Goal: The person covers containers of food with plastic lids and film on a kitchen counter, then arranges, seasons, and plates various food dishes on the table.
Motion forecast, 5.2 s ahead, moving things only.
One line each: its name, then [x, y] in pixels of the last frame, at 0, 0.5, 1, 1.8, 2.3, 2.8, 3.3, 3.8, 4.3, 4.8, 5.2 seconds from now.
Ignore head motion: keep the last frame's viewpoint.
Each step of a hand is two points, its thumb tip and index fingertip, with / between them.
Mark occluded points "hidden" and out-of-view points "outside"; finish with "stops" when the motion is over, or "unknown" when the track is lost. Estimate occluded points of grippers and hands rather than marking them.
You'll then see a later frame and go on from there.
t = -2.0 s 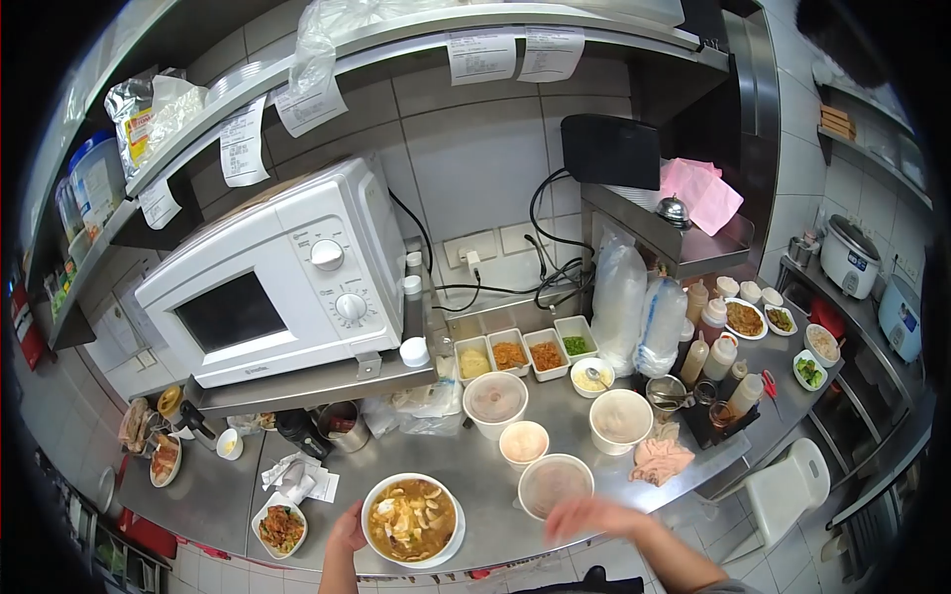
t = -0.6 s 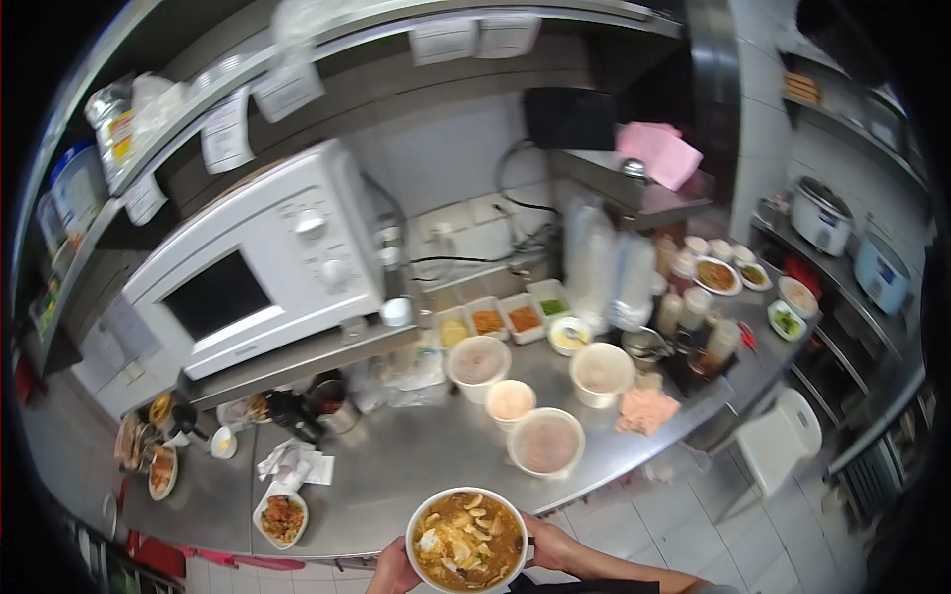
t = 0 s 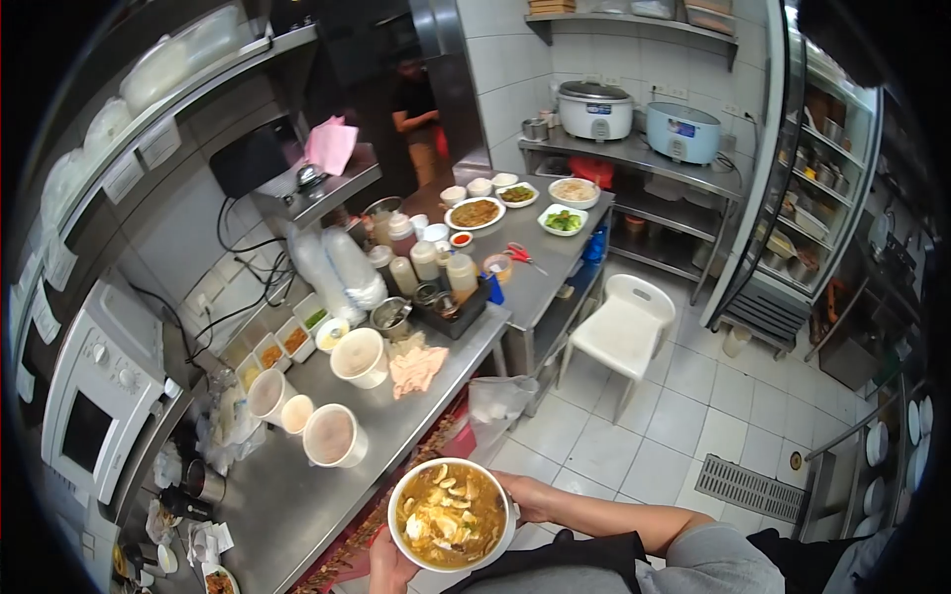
large white bowl of soup with underplate: [447, 514] [552, 413] [582, 289] [580, 245] [553, 246] [540, 240] stops
roll of clear tape: [498, 267] [498, 267] [498, 267] [498, 267] [498, 267] [498, 267] [486, 258] [531, 262] [537, 312] [547, 320] [561, 351]
red-handled scissors: [523, 257] [523, 257] [523, 257] [523, 257] [523, 257] [523, 257] [523, 257] [499, 241] [464, 263] stops
left hand: [396, 520]/[416, 507] [501, 408]/[522, 404] [544, 286]/[558, 285] [546, 250]/[562, 251] [524, 247]/[534, 247] [508, 245]/[514, 246] [500, 261]/[477, 243] [542, 256]/[518, 248] [552, 302]/[523, 298] [561, 310]/[538, 312] [574, 344]/[554, 326]
right hand: [483, 470]/[468, 478] [596, 379]/[578, 390] [620, 275]/[604, 288] [608, 234]/[596, 244] [579, 235]/[569, 241] [565, 229]/[553, 236] [569, 233]/[561, 242] [497, 223]/[498, 224] [463, 262]/[463, 252] [509, 262]/[508, 260] [560, 337]/[561, 339]

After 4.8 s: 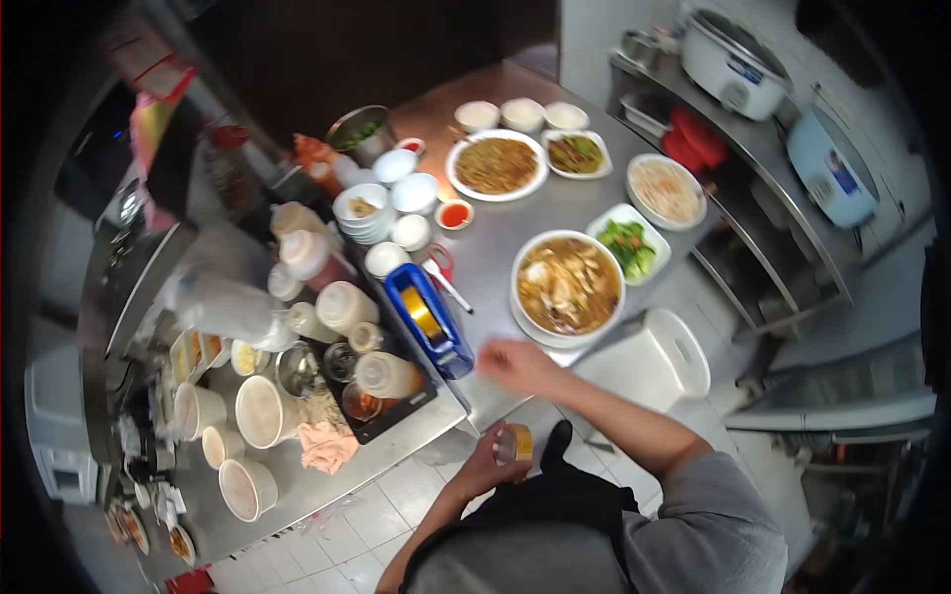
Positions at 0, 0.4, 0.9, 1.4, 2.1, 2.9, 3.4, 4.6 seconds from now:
roll of clear tape: [514, 444] [543, 408] hidden hidden hidden hidden hidden hidden
square white dish of fried meat with scallions: [181, 544] [181, 544] [181, 544] [181, 544] [185, 542] [219, 581] [390, 567] [626, 224]
lidded paper tub of pinkish food: [247, 489] [247, 489] [247, 489] [247, 489] [241, 490] [216, 494] stops
left hand: [529, 469]/[507, 425] [540, 469]/[530, 426] [471, 513]/[463, 495] [366, 547]/[343, 547] [191, 561]/[197, 552] outside [353, 566]/[366, 553] [511, 243]/[512, 233]
right hand: [479, 369]/[486, 347] [547, 400]/[550, 394] [502, 391]/[504, 377] [432, 507]/[426, 504] [247, 504]/[256, 498] [280, 567]/[281, 560] [437, 568]/[428, 541] [679, 234]/[663, 216]

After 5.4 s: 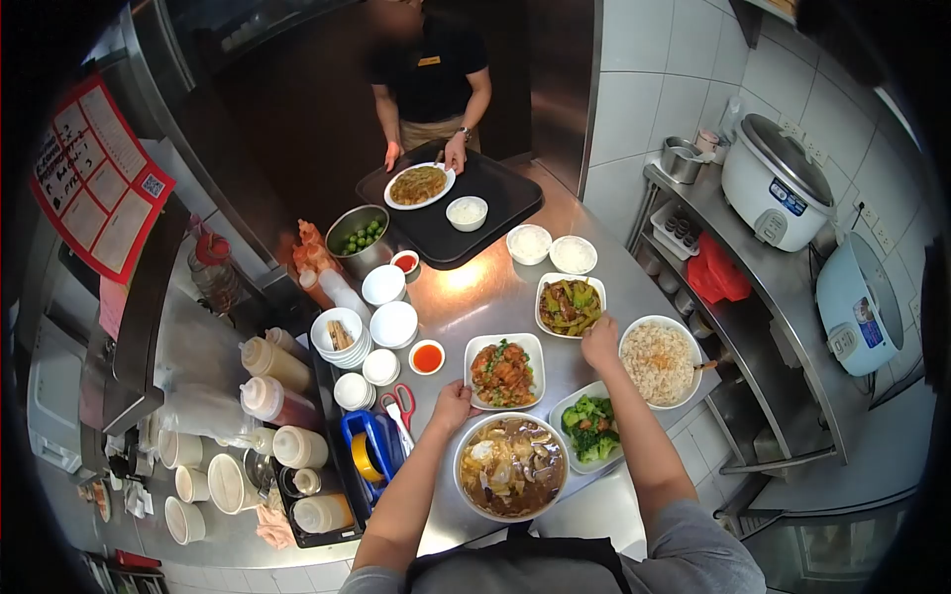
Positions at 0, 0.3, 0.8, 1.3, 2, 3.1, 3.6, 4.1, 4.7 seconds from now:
square white dish of fried meat with scallions: [504, 373] [509, 377] [511, 376] [526, 375] stops
square white dish of stir-fried green vegetables: [571, 306] [557, 303] [486, 275] stops
small white sauce dish: hidden hidden hidden hidden [427, 329] [580, 329] stops
squeeze bottle of orange-brown sauce: [322, 512] [322, 512] [322, 512] [322, 512] [322, 512] [322, 512] [322, 512] [320, 511] [299, 492]
left hand: [471, 386]/[477, 388] [481, 396]/[484, 397] [487, 398]/[490, 396] [485, 400]/[486, 402] [370, 552]/[373, 528] [305, 591]/[309, 569] [309, 584]/[313, 562] [325, 587]/[327, 566] [192, 464]/[192, 451]
right hand: [590, 328]/[600, 312] [577, 320]/[574, 314] [525, 316]/[526, 318] [473, 333]/[476, 329] [441, 329]/[440, 326] [263, 463]/[251, 433] [275, 467]/[273, 433] [314, 543]/[290, 507] [269, 524]/[255, 480]

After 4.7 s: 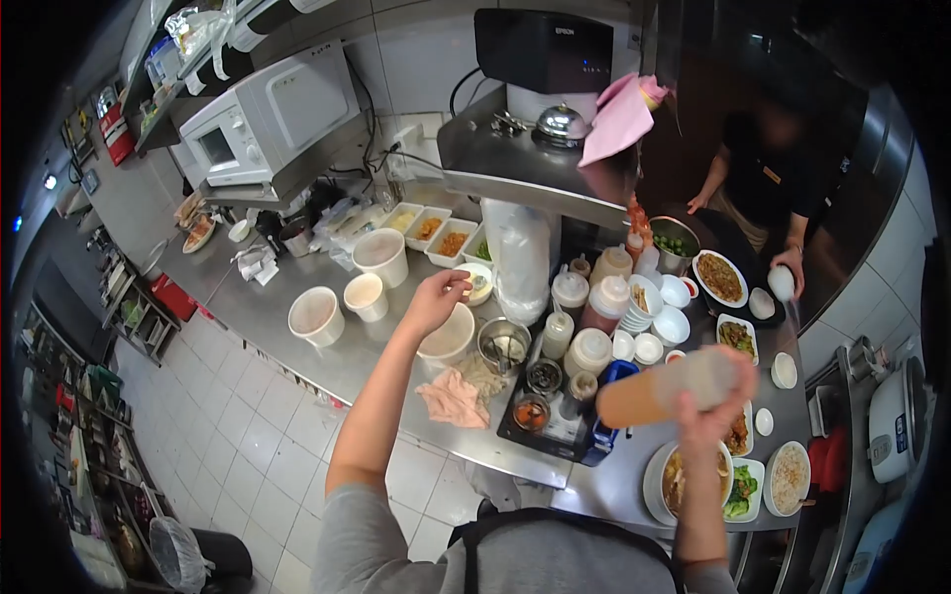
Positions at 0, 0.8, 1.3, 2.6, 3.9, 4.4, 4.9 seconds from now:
squeeze bottle of orange-brown sauce: [672, 389] [610, 484] [668, 467] [795, 413] stops
left hand: [464, 287]/[468, 277] [481, 250]/[477, 240] [455, 238]/[454, 240] [767, 419]/[766, 421] [756, 470]/[764, 466] [754, 483]/[760, 479] [751, 487]/[758, 478]
right hand: [679, 397]/[745, 356] [591, 485]/[634, 470] [661, 471]/[686, 444] [795, 412]/[792, 408] [796, 416]/[795, 411] [795, 416]/[794, 409] [797, 423]/[800, 407]

